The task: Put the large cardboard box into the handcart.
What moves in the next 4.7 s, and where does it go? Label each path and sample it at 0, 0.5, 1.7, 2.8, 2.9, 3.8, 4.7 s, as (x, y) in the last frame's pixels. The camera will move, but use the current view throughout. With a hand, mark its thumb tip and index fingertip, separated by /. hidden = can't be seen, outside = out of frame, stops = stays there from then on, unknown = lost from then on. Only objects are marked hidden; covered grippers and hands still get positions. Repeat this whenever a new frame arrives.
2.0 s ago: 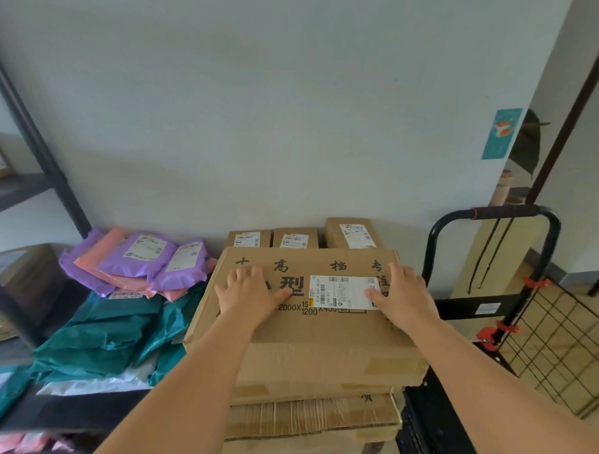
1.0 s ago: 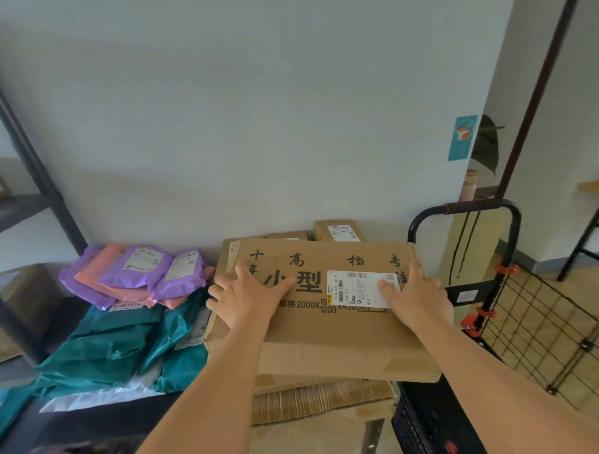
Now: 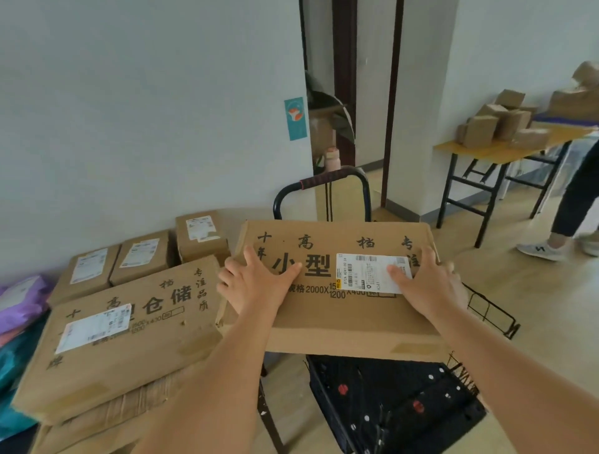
large cardboard box with yellow-marked label: (335, 283) (417, 285) (400, 311) (400, 381) (398, 382) (398, 375) (403, 356)
left hand: (301, 263)/(248, 249) (371, 284)/(323, 270) (367, 316)/(331, 319) (378, 386)/(343, 382) (376, 388)/(341, 382) (384, 383)/(356, 376) (380, 332)/(360, 322)
right hand: (390, 266)/(423, 248) (454, 270)/(480, 246) (435, 298)/(437, 269) (425, 364)/(420, 338) (425, 367)/(419, 341) (419, 363)/(413, 347) (399, 310)/(397, 312)

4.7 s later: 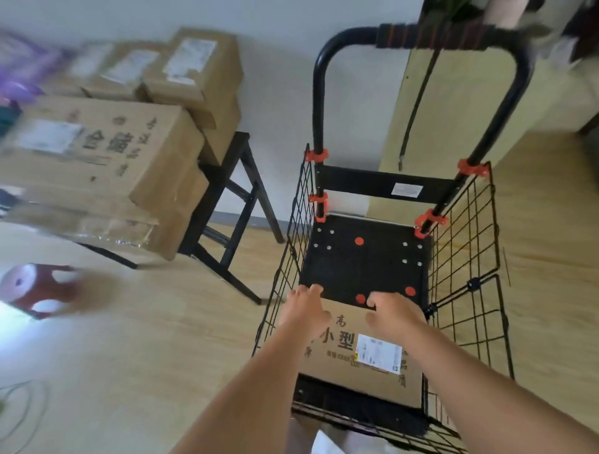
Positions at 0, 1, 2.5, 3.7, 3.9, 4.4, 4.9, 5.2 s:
large cardboard box with red-marked label: (98, 150) (98, 150) (99, 154) (95, 158) (77, 148) (45, 134) (89, 162) (143, 192)
left hand: (324, 313)/(319, 284) (86, 332)/(99, 313) (19, 123)/(6, 108) (4, 129)/outside outside outside outside/(33, 131) (34, 141)/(74, 148)
right hand: (371, 311)/(370, 309) (127, 331)/(128, 337) (108, 126)/(123, 97) (111, 139)/(147, 120) (96, 126)/(130, 106) (42, 92)/(67, 69) (72, 179)/(94, 166) (128, 235)/(168, 235)

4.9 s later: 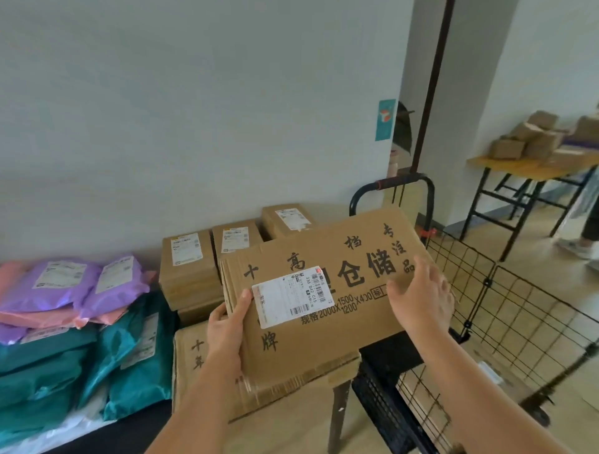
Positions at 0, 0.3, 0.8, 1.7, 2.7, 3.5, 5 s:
large cardboard box with red-marked label: (328, 290) (386, 287) (477, 293) (478, 289) (447, 282) (420, 311) (417, 330)
left hand: (249, 290)/(232, 303) (313, 282)/(287, 295) (419, 289)/(384, 303) (423, 276)/(405, 292) (432, 288)/(399, 295) (411, 332)/(382, 331) (420, 356)/(395, 346)
right hand: (389, 279)/(421, 254) (444, 291)/(480, 266) (548, 292)/(581, 269) (544, 285)/(552, 280) (497, 283)/(497, 275) (459, 311)/(455, 304) (460, 335)/(453, 324)

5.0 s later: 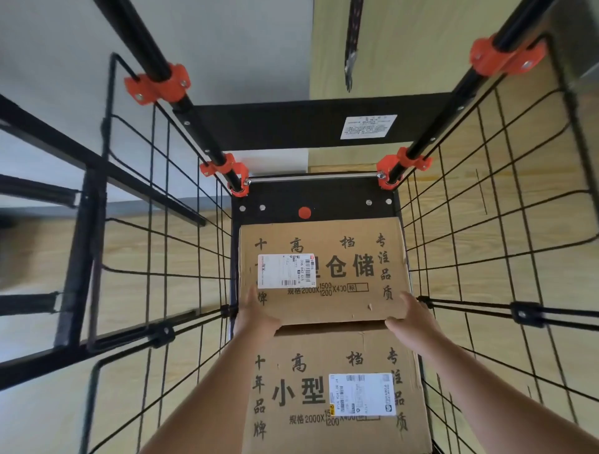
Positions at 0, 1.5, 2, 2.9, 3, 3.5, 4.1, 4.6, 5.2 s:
large cardboard box with red-marked label: (323, 271) (330, 261) stops
left hand: (280, 324)/(259, 284) outside outside outside outside outside outside outside unknown
right hand: (385, 321)/(399, 289) outside outside outside outside outside outside outside unknown

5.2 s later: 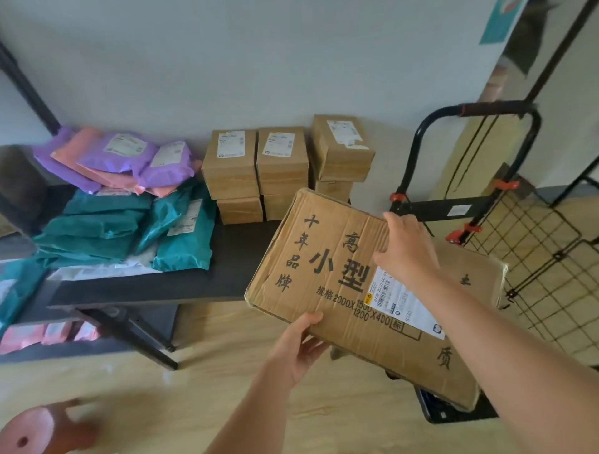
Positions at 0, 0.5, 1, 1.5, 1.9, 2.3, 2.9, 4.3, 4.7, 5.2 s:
large worn, taped cardboard box: (374, 290) (513, 305) outside (569, 264) (549, 281) (527, 304) (476, 279) (455, 274) (459, 272) (469, 267)
left hand: (324, 319)/(320, 318) (474, 331)/(448, 327) outside/(552, 324) (559, 307)/(551, 305) (549, 321)/(541, 321) (540, 336)/(533, 345) (483, 307)/(484, 315) (461, 298)/(460, 303) (469, 303)/(468, 307) (484, 284)/(484, 287)
right hand: (373, 252)/(387, 212) (520, 264)/(546, 228) outside (575, 230)/(579, 208) (529, 247)/(517, 233) (501, 278)/(486, 265) (457, 262)/(445, 247) (472, 292)/(456, 271) (487, 289)/(465, 271) (510, 268)/(498, 264)

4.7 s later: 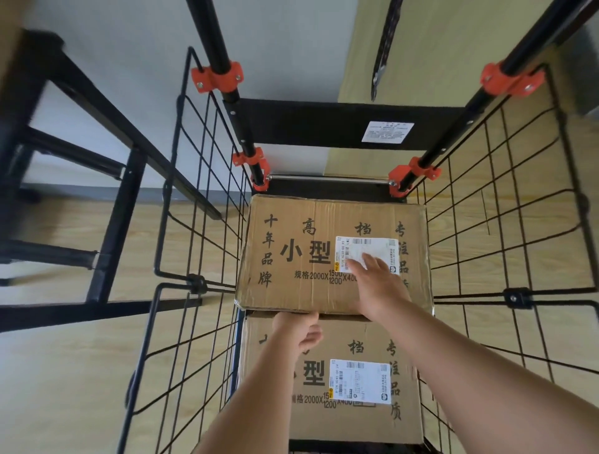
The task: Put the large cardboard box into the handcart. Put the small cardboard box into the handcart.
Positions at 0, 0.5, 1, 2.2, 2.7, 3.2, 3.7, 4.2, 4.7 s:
large worn, taped cardboard box: (335, 256) (353, 250) stops
left hand: (320, 318)/(317, 322) (290, 341)/(293, 342) outside/(129, 436) outside outside outside outside outside outside
right hand: (366, 299)/(349, 255) (365, 317)/(356, 294) (276, 432)/(264, 429) unknown

